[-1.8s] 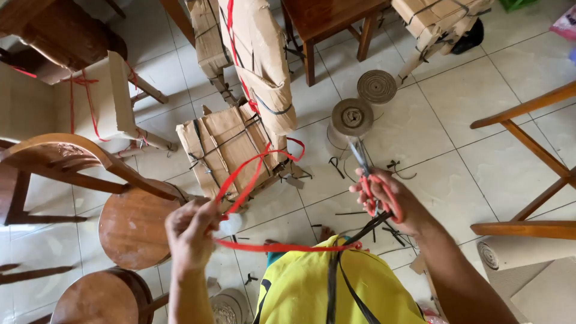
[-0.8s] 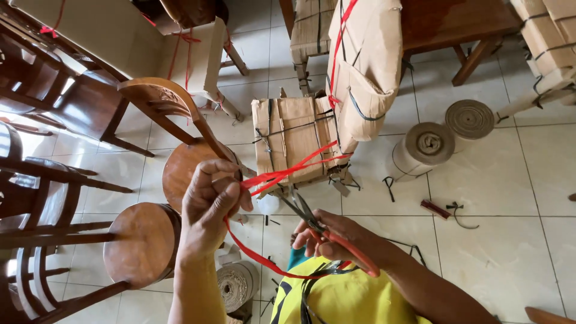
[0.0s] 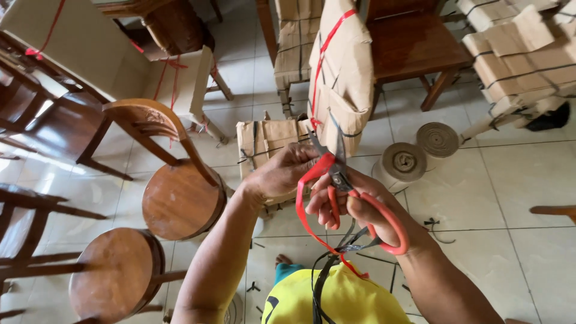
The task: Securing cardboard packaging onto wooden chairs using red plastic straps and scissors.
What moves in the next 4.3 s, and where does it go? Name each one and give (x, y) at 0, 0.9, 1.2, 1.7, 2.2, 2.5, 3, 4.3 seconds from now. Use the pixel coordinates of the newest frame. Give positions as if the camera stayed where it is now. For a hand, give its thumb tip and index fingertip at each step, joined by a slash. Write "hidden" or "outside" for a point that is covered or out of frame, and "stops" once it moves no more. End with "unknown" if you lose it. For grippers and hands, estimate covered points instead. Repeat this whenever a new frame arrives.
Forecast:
red-handled scissors: (344, 184) (385, 213) (375, 222) (385, 220) (393, 237) (379, 265) (369, 267) (364, 247)
long red plastic strap: (320, 166) (381, 176) (383, 169) (356, 172) (296, 148) (294, 139) (325, 129) (289, 75)
short red plastic strap piece: (311, 232) (422, 251) (410, 248) (404, 251) (392, 227) (387, 218) stops
left hand: (333, 160)/(335, 179) (363, 156)/(356, 175) (365, 151)/(358, 173) (360, 162)/(357, 181) (281, 130)/(284, 134) (266, 110)/(273, 116) (324, 104)/(325, 113) outside
right hand: (351, 204)/(316, 189) (443, 216)/(359, 226) (424, 238)/(351, 234) (419, 219)/(375, 238) (382, 246)/(371, 236) (370, 264)/(367, 272) (375, 274)/(363, 251) (381, 23)/(364, 43)

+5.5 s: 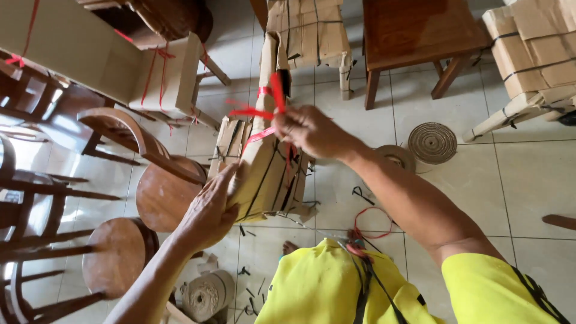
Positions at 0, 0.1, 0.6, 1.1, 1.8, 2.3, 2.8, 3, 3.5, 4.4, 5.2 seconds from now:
long red plastic strap: (268, 112) (239, 144) (240, 153) (275, 164) (273, 164) (275, 164) (294, 165) (295, 164) (288, 163) (273, 147) (277, 143)
left hand: (234, 210)/(237, 164) (240, 212)/(232, 161) (265, 176)/(249, 165) (257, 176)/(245, 163) (259, 179)/(246, 158) (260, 176)/(244, 155) (259, 176)/(244, 156) (259, 176)/(243, 156) (258, 174)/(247, 158) stops
right hand: (280, 119)/(282, 142) (247, 146)/(257, 165) (231, 165)/(233, 175) (287, 203)/(285, 187) (283, 187)/(281, 188) (282, 188)/(283, 187) (277, 189)/(280, 191) (287, 182)/(286, 182) (314, 188)/(311, 180) (266, 170)/(268, 169) (279, 171)/(276, 168)

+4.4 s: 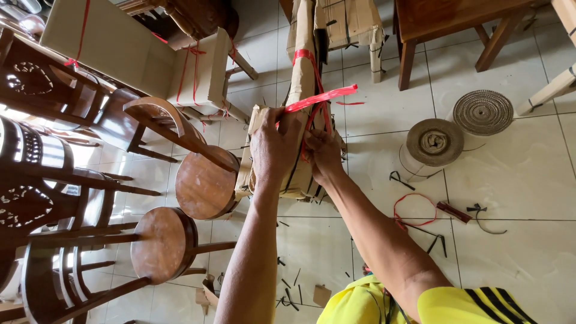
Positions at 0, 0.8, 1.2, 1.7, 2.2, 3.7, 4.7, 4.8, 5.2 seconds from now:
long red plastic strap: (313, 101) (317, 97) (321, 107) (320, 108) (328, 131) (263, 82) (330, 116) (328, 118) (325, 121)
left hand: (298, 120)/(287, 110) (298, 120)/(289, 112) (296, 118)/(291, 114) (298, 115)/(292, 118) (286, 111)/(289, 115) (248, 95)/(252, 98) (313, 155)/(313, 150) (312, 154)/(311, 151) (308, 160)/(305, 162)
right hand: (305, 132)/(307, 132) (318, 134)/(314, 133) (340, 125)/(337, 130) (318, 114)/(320, 105) (369, 73)/(373, 35) (264, 104)/(268, 98) (257, 90)/(261, 102) stops

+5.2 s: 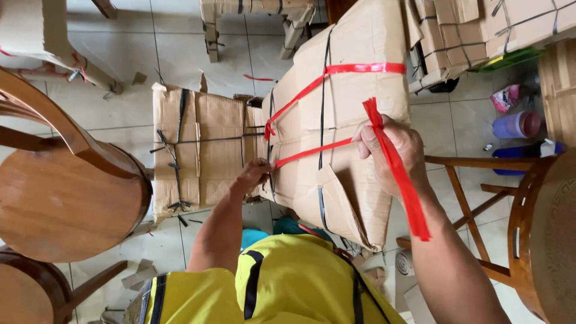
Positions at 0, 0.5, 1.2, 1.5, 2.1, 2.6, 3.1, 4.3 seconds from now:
long red plastic strap: (351, 141) (345, 143) (348, 144) (344, 144) (339, 145) (334, 142) (285, 153) (272, 189)
left hand: (273, 165)/(268, 167) (269, 162)/(266, 159) (270, 166)/(269, 168) (272, 166)/(277, 166) (261, 164)/(263, 163) (256, 174)/(254, 174) (236, 163)/(235, 163) (255, 168)/(244, 183)
right hand: (362, 127)/(358, 144) (354, 131)/(353, 145) (364, 124)/(357, 141) (353, 127)/(350, 146) (348, 131)/(349, 155) (348, 129)/(343, 145) (375, 131)/(363, 147) (390, 135)/(372, 153)

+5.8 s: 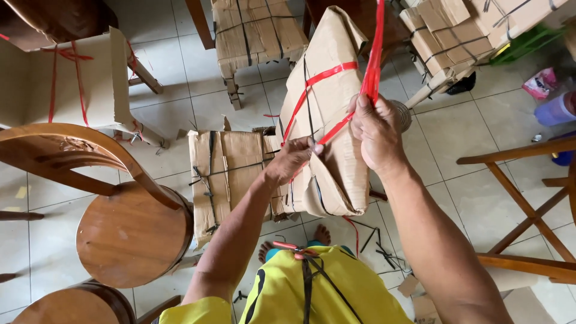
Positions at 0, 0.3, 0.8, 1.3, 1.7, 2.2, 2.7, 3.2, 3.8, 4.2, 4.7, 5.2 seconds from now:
long red plastic strap: (344, 123) (339, 121) (332, 116) (336, 120) (332, 113) (303, 141) (385, 75) (398, 102) (388, 101) (384, 110) (378, 101) (361, 100)
left hand: (326, 147)/(320, 150) (323, 143)/(320, 143) (303, 143)/(305, 143) (305, 148)/(311, 146) (301, 143)/(303, 157) (277, 142)/(271, 141) (361, 113)/(367, 100) (393, 136)/(383, 138) (378, 127)/(371, 135) (376, 129)/(371, 137) (374, 129)/(366, 136) (368, 125)/(364, 137)
right hand: (363, 95)/(349, 111) (352, 95)/(340, 109) (349, 91)/(334, 101) (355, 84)/(341, 96) (355, 87)/(338, 99) (369, 89)/(343, 91) (405, 68)/(399, 108) (399, 71)/(382, 103) (411, 73)/(388, 51) (324, 41)/(336, 5) (323, 44)/(330, 10) (373, 128)/(366, 117)

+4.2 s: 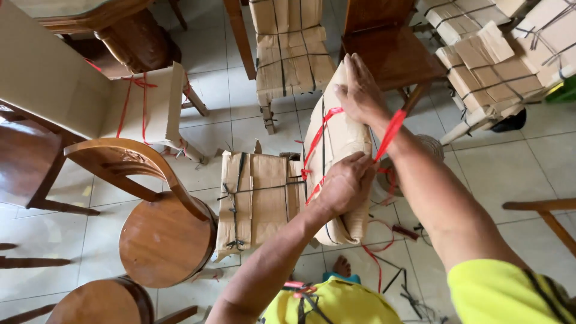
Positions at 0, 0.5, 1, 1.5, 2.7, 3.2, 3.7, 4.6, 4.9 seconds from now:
long red plastic strap: (383, 148) (379, 140) (364, 138) (345, 145) (357, 170) (365, 170) (365, 170) (378, 145) (363, 155)
left hand: (374, 165)/(370, 173) (374, 166)/(367, 171) (369, 161)/(365, 172) (355, 156)/(351, 164) (338, 176)/(332, 177) (342, 137)/(340, 162) (332, 138)/(334, 163) (366, 170)/(370, 170) (364, 171)/(367, 172)
right hand: (335, 85)/(348, 56) (337, 86)/(346, 58) (374, 164)/(369, 154) (360, 169)/(361, 154) (391, 166)/(394, 175) (414, 141)/(401, 157) (424, 145)/(413, 163) (370, 160)/(367, 158) (383, 173)/(379, 176)

